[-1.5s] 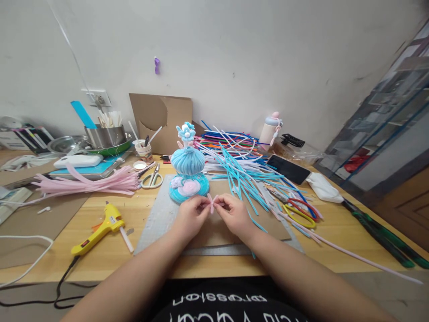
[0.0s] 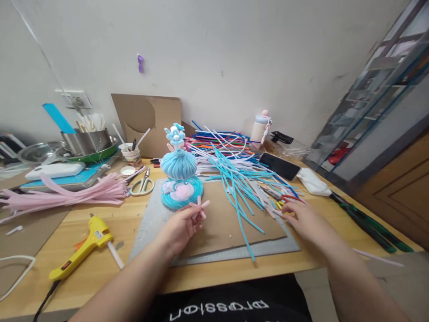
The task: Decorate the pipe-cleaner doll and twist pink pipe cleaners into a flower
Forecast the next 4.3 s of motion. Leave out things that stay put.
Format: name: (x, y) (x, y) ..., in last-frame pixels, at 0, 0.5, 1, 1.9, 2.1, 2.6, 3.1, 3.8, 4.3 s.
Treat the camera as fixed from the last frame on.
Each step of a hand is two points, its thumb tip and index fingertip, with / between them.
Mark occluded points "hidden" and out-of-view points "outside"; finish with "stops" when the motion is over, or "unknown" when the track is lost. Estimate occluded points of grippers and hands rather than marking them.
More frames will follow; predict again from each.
pink pipe-cleaner flower: (200, 207) (207, 212) (207, 211) (203, 210) stops
long pale pink pipe cleaner: (355, 251) (268, 212) (253, 209) (256, 204) (280, 195) (285, 201) hidden hidden hidden
left hand: (201, 207)/(199, 211) (212, 213)/(208, 216) (210, 214)/(209, 213) (204, 208)/(203, 209) (202, 207)/(204, 209) (205, 207)/(203, 209) stops
right hand: (284, 212)/(284, 214) (249, 211)/(237, 207) (219, 211)/(214, 215) (225, 212)/(218, 214) (259, 184)/(250, 180) (255, 175)/(255, 178) (244, 186)/(248, 188) (218, 182)/(213, 178) (213, 168)/(213, 156)

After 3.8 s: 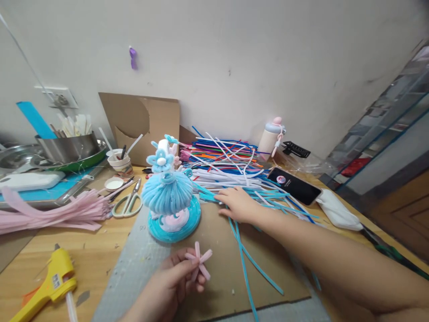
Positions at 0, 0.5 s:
right hand: (220, 206)/(214, 200) (215, 186)/(215, 169)

